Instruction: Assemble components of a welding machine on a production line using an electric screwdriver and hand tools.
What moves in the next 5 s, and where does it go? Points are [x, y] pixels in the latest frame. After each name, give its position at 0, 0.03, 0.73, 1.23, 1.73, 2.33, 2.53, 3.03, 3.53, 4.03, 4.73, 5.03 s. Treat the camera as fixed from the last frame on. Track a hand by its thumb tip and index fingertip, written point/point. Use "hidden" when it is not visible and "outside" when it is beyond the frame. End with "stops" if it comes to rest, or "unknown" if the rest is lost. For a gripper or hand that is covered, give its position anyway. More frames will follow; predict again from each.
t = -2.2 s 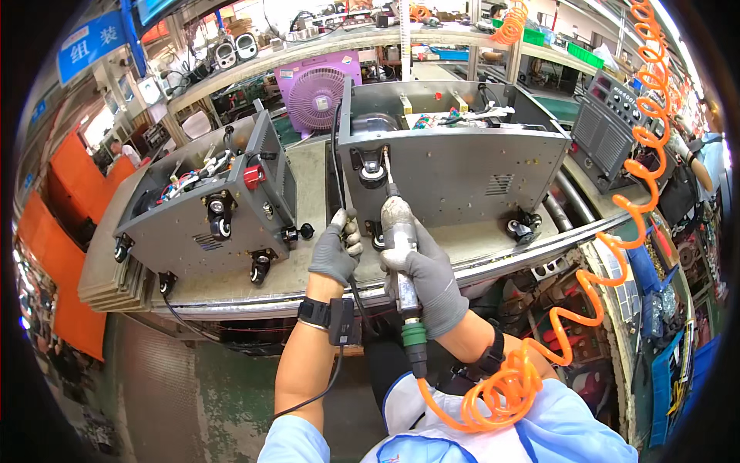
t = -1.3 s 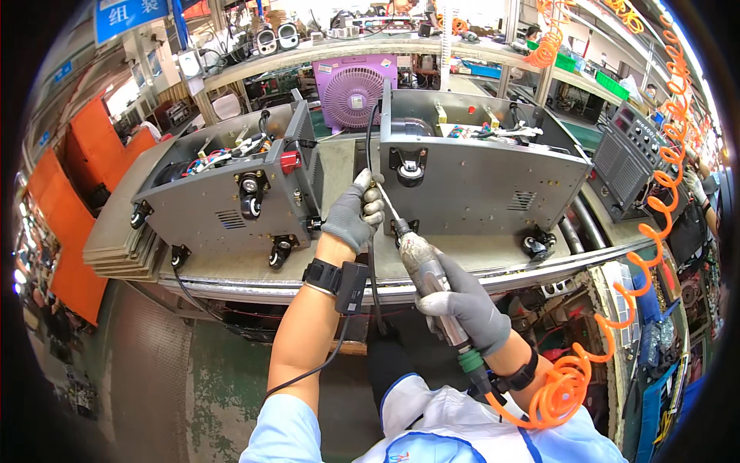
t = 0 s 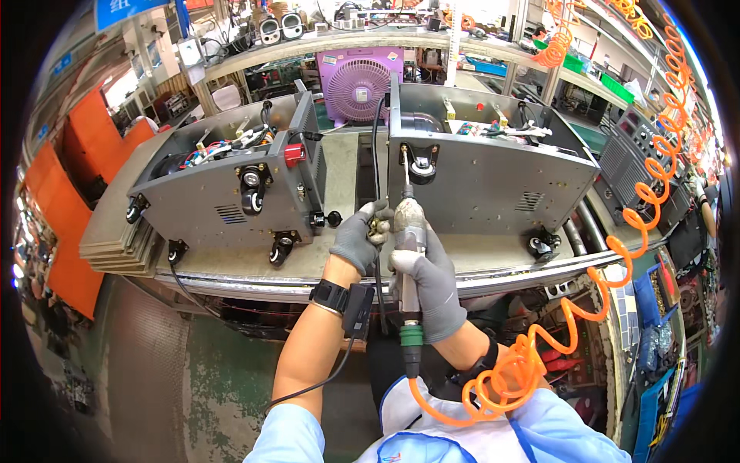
pneumatic screwdriver with orange coiled hose: [409, 257] [409, 257] [403, 253] [420, 295] [428, 285] [413, 269] [413, 266] [411, 264] [397, 261] [410, 255] [409, 246] [403, 244]
handful of brass screws: [375, 229] [375, 230] [374, 231] hidden hidden [381, 260] hidden hidden hidden hidden hidden hidden
left hand: [370, 204]/[383, 202] [369, 203]/[383, 203] [374, 207]/[385, 203] [362, 183]/[373, 193] [367, 186]/[384, 194] [378, 239]/[387, 237] [387, 246]/[394, 250] [387, 275]/[397, 273] [388, 299]/[397, 300] [371, 241]/[385, 246] [389, 178]/[395, 189] [380, 222]/[385, 234]
right hand: [400, 256]/[405, 217] [399, 255]/[404, 217] [386, 247]/[393, 215] [412, 311]/[407, 275] [424, 302]/[419, 259] [405, 273]/[410, 235] [407, 271]/[412, 232] [406, 261]/[404, 238] [389, 251]/[390, 236] [402, 235]/[399, 232] [401, 216]/[395, 218] [391, 222]/[391, 222]

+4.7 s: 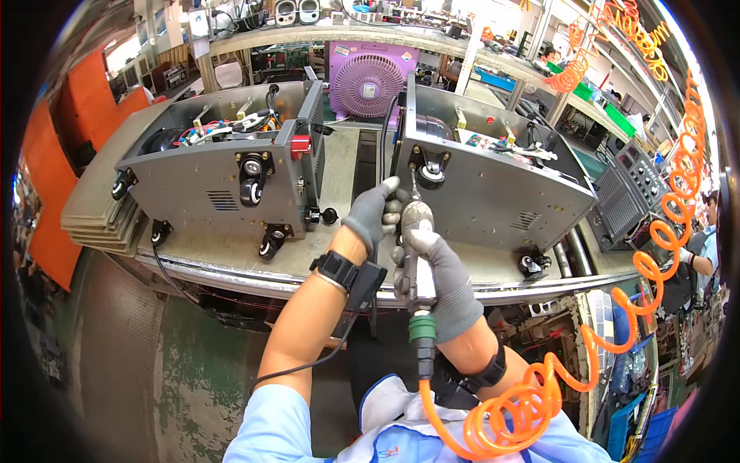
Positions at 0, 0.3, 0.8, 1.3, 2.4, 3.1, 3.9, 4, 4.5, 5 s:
pneumatic screwdriver with orange coiled hose: [420, 260] [412, 257] [406, 262] [401, 275] [590, 419] [596, 433] [517, 345] [512, 342] [504, 341] [497, 327]
thin pointed metal rod: hidden hidden hidden hidden [616, 384] [573, 340] [409, 201] [408, 197] [406, 197] [407, 182]
left hand: [394, 182]/[400, 195] [378, 226]/[383, 239] [368, 264]/[374, 278] [363, 249]/[377, 257] [596, 368]/[589, 372] [609, 375]/[602, 375] [404, 218]/[397, 221] [406, 210]/[399, 217] [405, 204]/[396, 213] [404, 191]/[393, 201]
right hand: [416, 230]/[407, 230] [402, 233]/[401, 232] [396, 245]/[400, 235] [388, 275]/[403, 239] [581, 427]/[595, 407] [585, 435]/[600, 419] [521, 368]/[507, 327] [517, 366]/[504, 325] [507, 367]/[494, 319] [505, 356]/[488, 308]

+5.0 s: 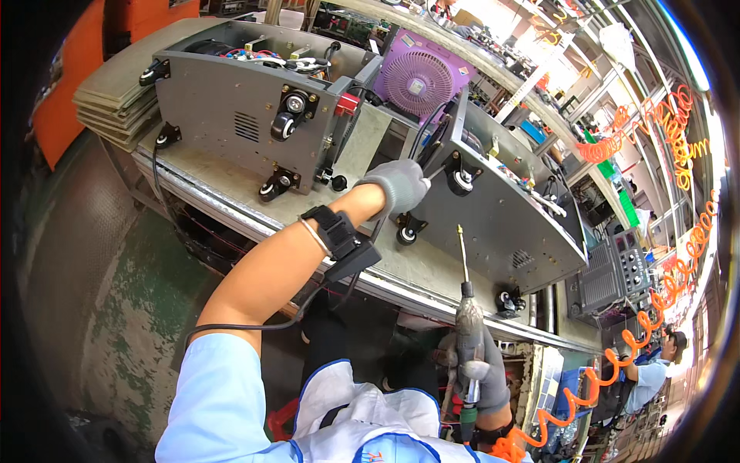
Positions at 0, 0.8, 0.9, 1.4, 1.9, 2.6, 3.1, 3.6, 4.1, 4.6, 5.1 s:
pneumatic screwdriver with orange coiled hose: [469, 338] [451, 287] [448, 282] [434, 272] [427, 262] [445, 261] [444, 272] [445, 343] [453, 367] [438, 370] [432, 371]
thin pointed metal rod: [432, 176] [437, 196] [437, 202] [381, 263] [376, 272] [385, 278] [381, 268] [420, 214] [399, 246] stops
left hand: [424, 185]/[409, 191] [431, 214]/[421, 215] [433, 211]/[424, 218] [376, 275]/[381, 289] [369, 287]/[374, 301] [374, 294]/[378, 307] [373, 277]/[377, 293] [415, 222]/[424, 234] [397, 238]/[401, 250] [403, 258]/[414, 250] [395, 256]/[405, 259]
right hand: [471, 367]/[464, 319] [459, 285]/[446, 266] [456, 276]/[444, 262] [426, 268]/[438, 241] [422, 251]/[431, 238] [446, 238]/[442, 232] [441, 264]/[443, 248] [448, 359]/[433, 319] [451, 382]/[441, 342] [437, 386]/[427, 345] [430, 384]/[420, 348]

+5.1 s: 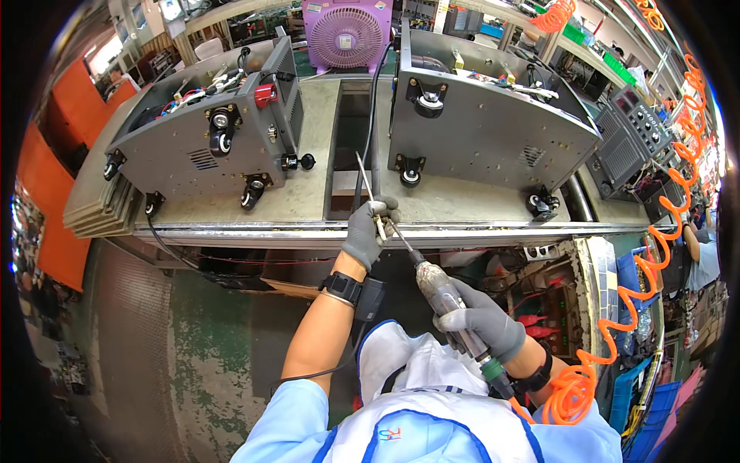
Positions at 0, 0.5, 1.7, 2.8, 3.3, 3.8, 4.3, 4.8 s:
pneumatic screwdriver with orange coiled hose: [450, 308] [464, 308] [441, 285] [412, 335] [434, 321] [437, 296] [434, 199] [417, 189]
thin pointed metal rod: [370, 194] [317, 281] hidden [301, 256] [346, 210] [357, 182] [346, 249] [352, 239]
left hand: [381, 204]/[393, 203] [324, 284]/[333, 293] [231, 269]/[225, 266] [316, 267]/[328, 261] [349, 230]/[364, 243] [362, 204]/[377, 214] [364, 256]/[364, 244] [370, 258]/[374, 248]
right hand: [446, 324]/[433, 287] [469, 323]/[444, 288] [448, 296]/[433, 277] [415, 365]/[397, 309] [437, 353]/[426, 290] [434, 327]/[429, 265] [426, 206]/[426, 173] [407, 180]/[405, 170]

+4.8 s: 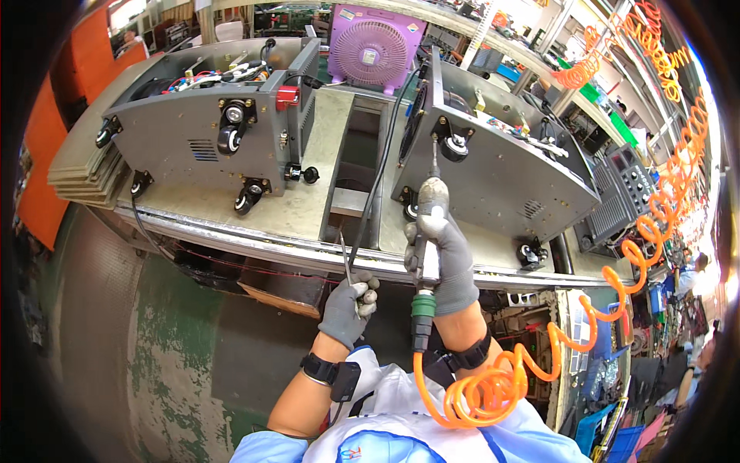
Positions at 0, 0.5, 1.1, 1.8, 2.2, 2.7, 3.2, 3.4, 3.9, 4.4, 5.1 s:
pneumatic screwdriver with orange coiled hose: [430, 231] [428, 233] [545, 396] [583, 432] [573, 443] [563, 442] [564, 443] [566, 436] [569, 433] [569, 426] [590, 424]
thin pointed metal rod: [348, 266] [347, 272] [528, 337] [580, 346] [600, 348] [617, 349] [616, 340] stops
left hand: [363, 287]/[369, 277] [359, 292]/[368, 282] [503, 341]/[494, 353] [625, 328]/[615, 340] [629, 340]/[617, 350] [609, 343]/[614, 323] [604, 351]/[599, 340] [607, 343]/[601, 337] [617, 302]/[615, 309] [618, 320]/[618, 326] [628, 318]/[633, 323]
right hand: [423, 222]/[420, 210] [417, 223]/[419, 207] [535, 416]/[539, 373] [578, 444]/[580, 420] [572, 453]/[571, 436] [559, 452]/[561, 437] [561, 453]/[560, 435] [566, 444]/[564, 428] [566, 442]/[568, 425] [564, 435]/[568, 417] [587, 431]/[584, 410]

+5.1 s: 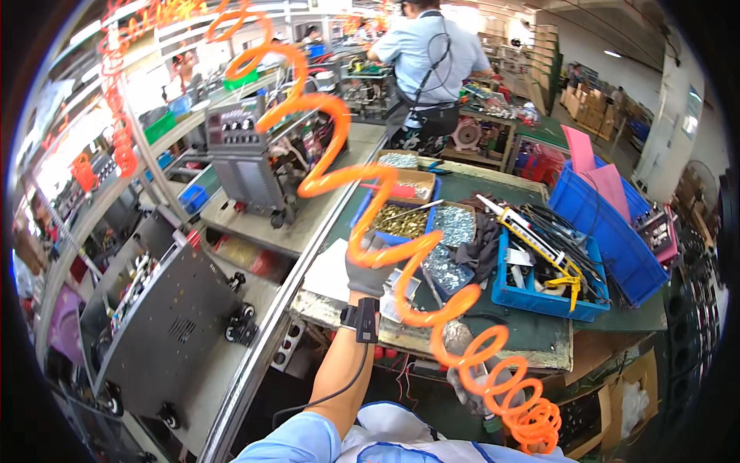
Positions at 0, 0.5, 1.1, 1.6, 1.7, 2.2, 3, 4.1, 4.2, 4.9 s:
pneumatic screwdriver with orange coiled hose: [468, 359] [426, 360] [357, 392] [342, 398] [342, 396] [335, 391] [350, 378] [278, 336] [273, 332] [255, 320]
black and white caster wheel: [238, 332] [238, 332] [238, 332] [238, 332] [238, 332] [238, 332] [237, 332] [195, 308] [194, 307] [189, 287]
handful of brass screws: hidden [339, 297] [266, 361] [264, 369] [266, 371] hidden hidden hidden hidden hidden
left hand: [357, 226]/[364, 225] [333, 277]/[343, 274] [267, 340]/[277, 348] [254, 352]/[267, 358] [256, 352]/[268, 358] [252, 347]/[267, 347] [237, 347]/[228, 332] [185, 308]/[208, 306] [185, 307]/[209, 306] [181, 286]/[190, 295]
right hand: [464, 388]/[446, 351] [433, 375]/[407, 350] [365, 414]/[337, 371] [354, 421]/[331, 379] [352, 419]/[329, 377] [342, 412]/[319, 374] [348, 397]/[324, 361] [276, 353]/[260, 319] [272, 350]/[256, 316] [253, 337]/[244, 304]

